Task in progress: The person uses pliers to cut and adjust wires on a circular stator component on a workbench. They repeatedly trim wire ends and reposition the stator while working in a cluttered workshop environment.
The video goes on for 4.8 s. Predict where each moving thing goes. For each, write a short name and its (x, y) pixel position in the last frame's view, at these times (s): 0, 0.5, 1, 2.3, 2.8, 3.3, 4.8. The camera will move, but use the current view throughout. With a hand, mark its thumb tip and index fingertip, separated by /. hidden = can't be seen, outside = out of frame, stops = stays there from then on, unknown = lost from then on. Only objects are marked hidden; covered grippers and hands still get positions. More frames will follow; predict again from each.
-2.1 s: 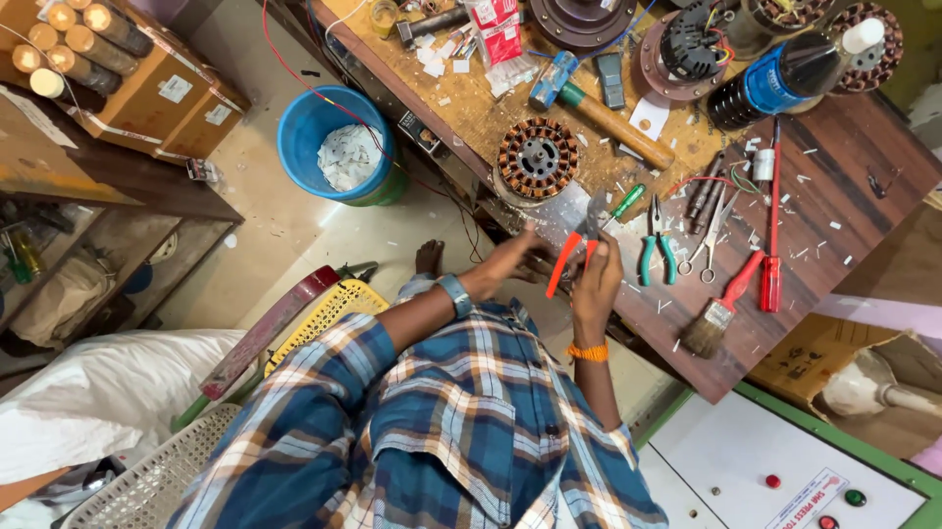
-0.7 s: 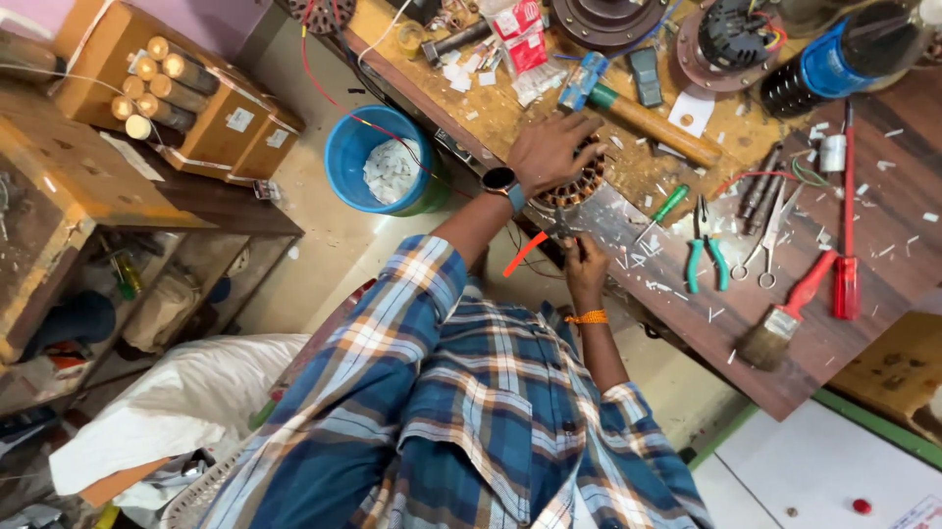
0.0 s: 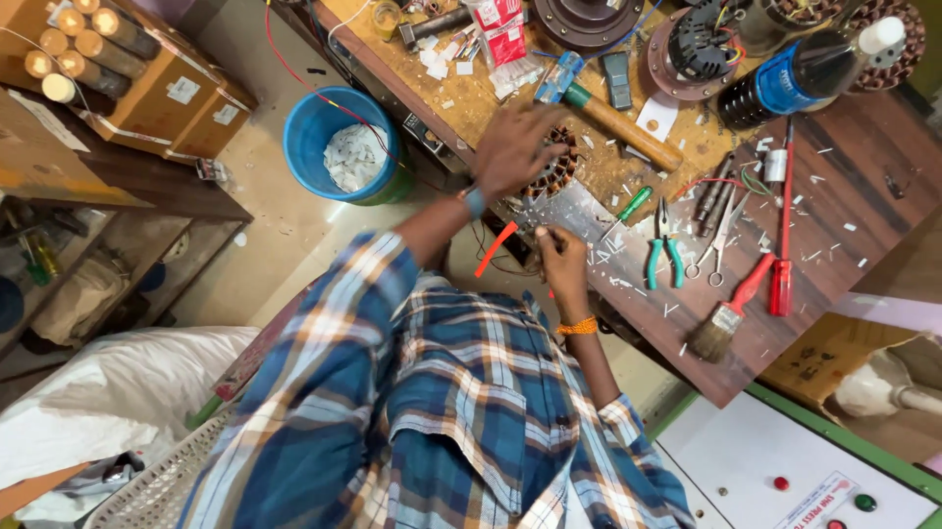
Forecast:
orange-handled cutting pliers: (527, 226) (536, 231) (533, 224) (591, 253) (574, 259) (547, 233) (566, 276)
left hand: (565, 145)/(561, 109) (498, 288)/(496, 281) (523, 171)/(498, 133) (532, 226)/(538, 229) (543, 245)/(534, 276) (529, 129)/(524, 101) (527, 213)/(543, 197)
right hand: (537, 233)/(534, 237) (540, 242)/(542, 245) (535, 229)/(510, 244) (585, 260)/(580, 258) (587, 270)/(588, 263) (565, 257)/(564, 240) (574, 304)/(575, 287)

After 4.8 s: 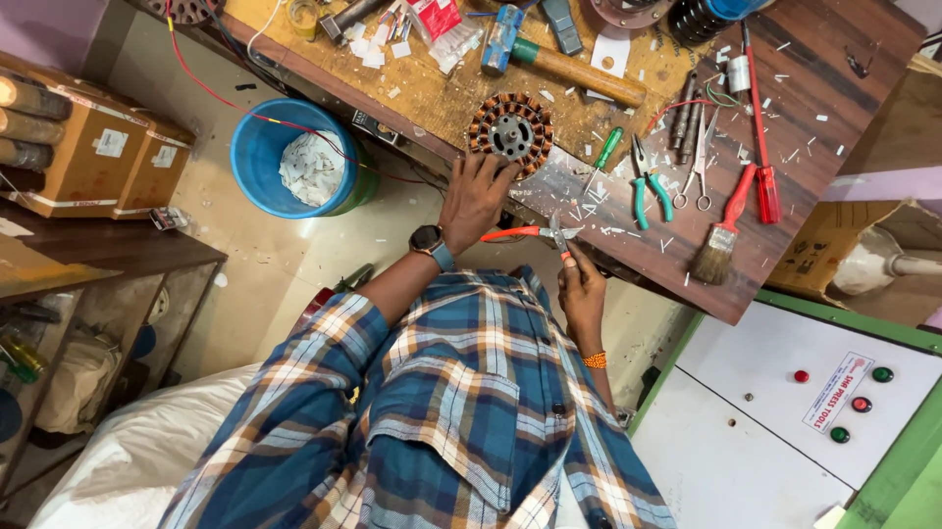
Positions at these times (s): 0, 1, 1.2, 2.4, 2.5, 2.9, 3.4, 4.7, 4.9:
orange-handled cutting pliers: (555, 235) (553, 232) (533, 226) (523, 214) (523, 213) (522, 214) (522, 214) (516, 209) (523, 216)
left hand: (501, 183)/(513, 163) (508, 183)/(507, 169) (510, 183)/(509, 164) (516, 101)/(509, 82) (520, 103)/(510, 79) (505, 101)/(512, 88) (505, 101)/(514, 89) (512, 101)/(513, 82) (518, 109)/(518, 86)
right hand: (569, 261)/(566, 244) (567, 258)/(565, 240) (555, 249)/(547, 232) (546, 230)/(535, 218) (546, 232)/(536, 217) (545, 232)/(535, 219) (546, 232)/(535, 215) (537, 227)/(526, 212) (548, 236)/(541, 219)

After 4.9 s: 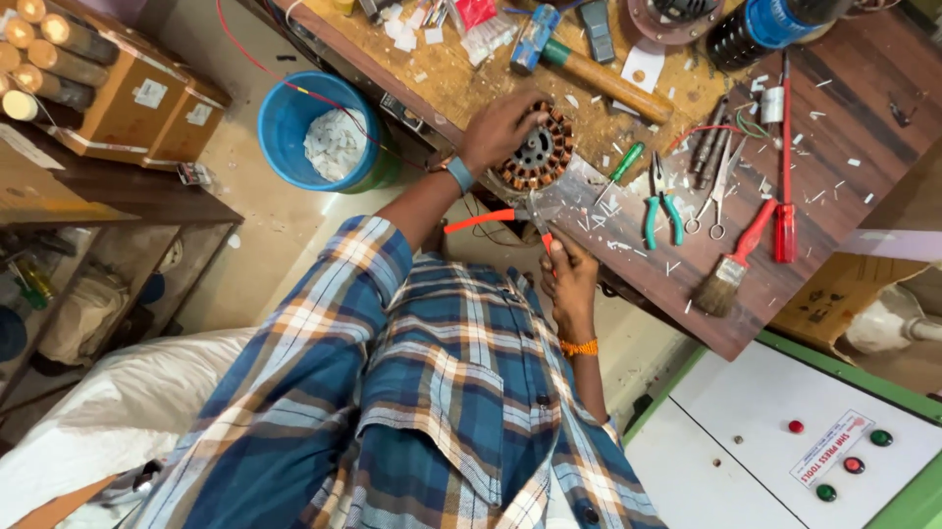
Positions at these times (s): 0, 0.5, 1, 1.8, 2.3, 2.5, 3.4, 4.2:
orange-handled cutting pliers: (531, 217) (572, 226) (601, 221) (607, 205) (607, 205) (607, 205) (607, 205) (606, 213)
small green screwdriver: (623, 169) (623, 169) (623, 169) (641, 144) (595, 143) (576, 155) (639, 153) (613, 164)
left hand: (545, 112)/(548, 89) (542, 97)/(545, 77) (522, 155)/(507, 135) (540, 209)/(543, 210) (547, 206)/(547, 201) (545, 205)/(546, 194) (536, 185)/(545, 194) (547, 214)/(550, 215)
right hand: (555, 243)/(551, 225) (571, 246)/(574, 228) (613, 247)/(600, 245) (638, 139)/(681, 112) (583, 142)/(635, 110) (571, 148)/(613, 114) (638, 150)/(671, 126) (612, 194)/(609, 181)

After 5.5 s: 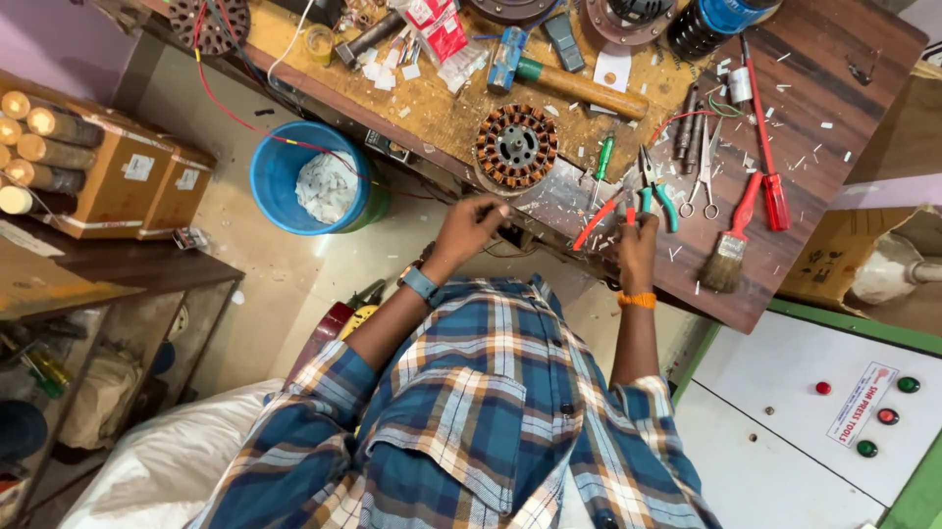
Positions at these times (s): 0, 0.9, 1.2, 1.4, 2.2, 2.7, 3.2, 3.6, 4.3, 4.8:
orange-handled cutting pliers: (620, 204) (526, 224) (525, 223) (520, 222) (516, 217) (510, 214) (514, 214) (503, 216) (499, 217) (514, 217)
left hand: (509, 208)/(511, 211) (506, 101)/(507, 104) (545, 141)/(542, 100) (533, 139)/(536, 105) (533, 140)/(545, 113) (521, 121)/(522, 85) (495, 273)/(503, 262) (492, 200)/(440, 161) (497, 170)/(454, 121) (494, 156)/(458, 114)
right hand: (625, 211)/(635, 204) (540, 236)/(537, 216) (540, 235)/(534, 219) (529, 229)/(527, 216) (526, 220)/(524, 210) (524, 222)/(514, 225) (526, 234)/(511, 216) (511, 231)/(482, 228) (496, 235)/(485, 240) (514, 238)/(494, 238)

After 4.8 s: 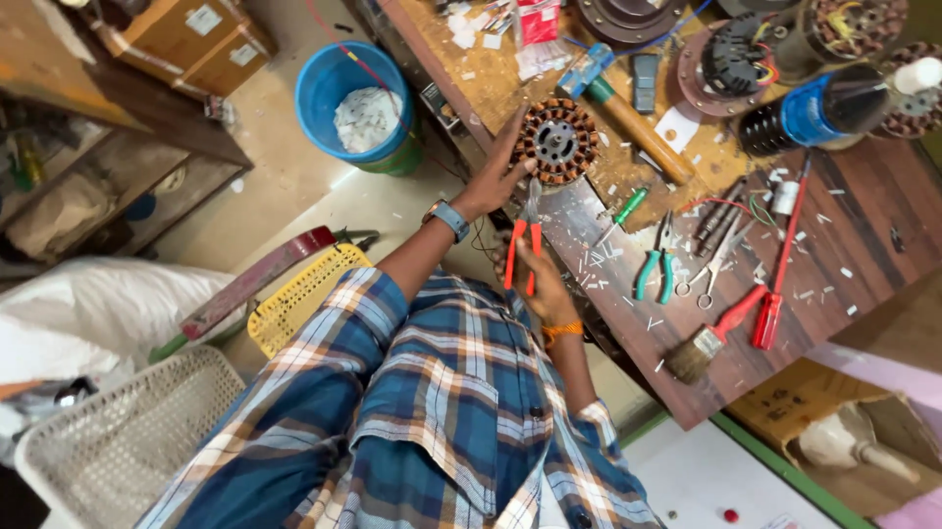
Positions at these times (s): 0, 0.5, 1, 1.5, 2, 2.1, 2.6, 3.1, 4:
orange-handled cutting pliers: (528, 220) (600, 267) (557, 238) (549, 232) (533, 232) (534, 232) (528, 222) (516, 213) (524, 220)
left hand: (537, 159)/(523, 105) (554, 166)/(530, 106) (541, 234)/(547, 253) (544, 230)/(550, 249) (516, 143)/(511, 124) (528, 128)/(525, 107) (584, 111)/(580, 92) (579, 142)/(597, 118) (473, 253)/(472, 250)
right hand: (520, 243)/(501, 236) (582, 286)/(598, 277) (554, 253)/(564, 235) (550, 255)/(560, 237) (543, 256)/(551, 240) (543, 255)/(552, 239) (538, 245)/(547, 230) (523, 221)/(532, 209) (524, 242)/(531, 227)

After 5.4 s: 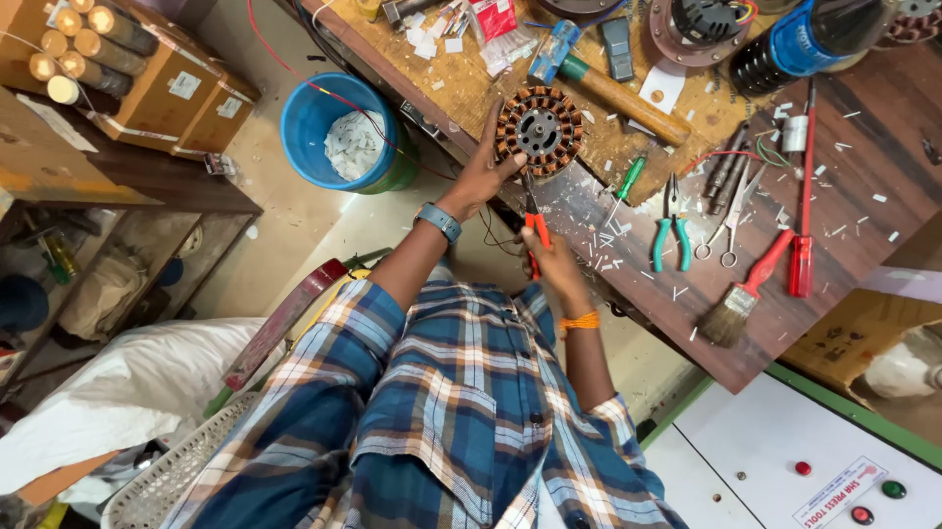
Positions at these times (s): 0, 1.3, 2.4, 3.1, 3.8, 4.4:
left hand: (528, 158)/(500, 96) (499, 121)/(507, 115) (571, 120)/(584, 97) (486, 266)/(485, 258) (545, 135)/(509, 75) (543, 164)/(511, 93)
right hand: (524, 231)/(519, 243) (556, 229)/(561, 216) (536, 215)/(540, 202) (548, 229)/(550, 207) (516, 221)/(505, 225) (509, 232)/(498, 229)

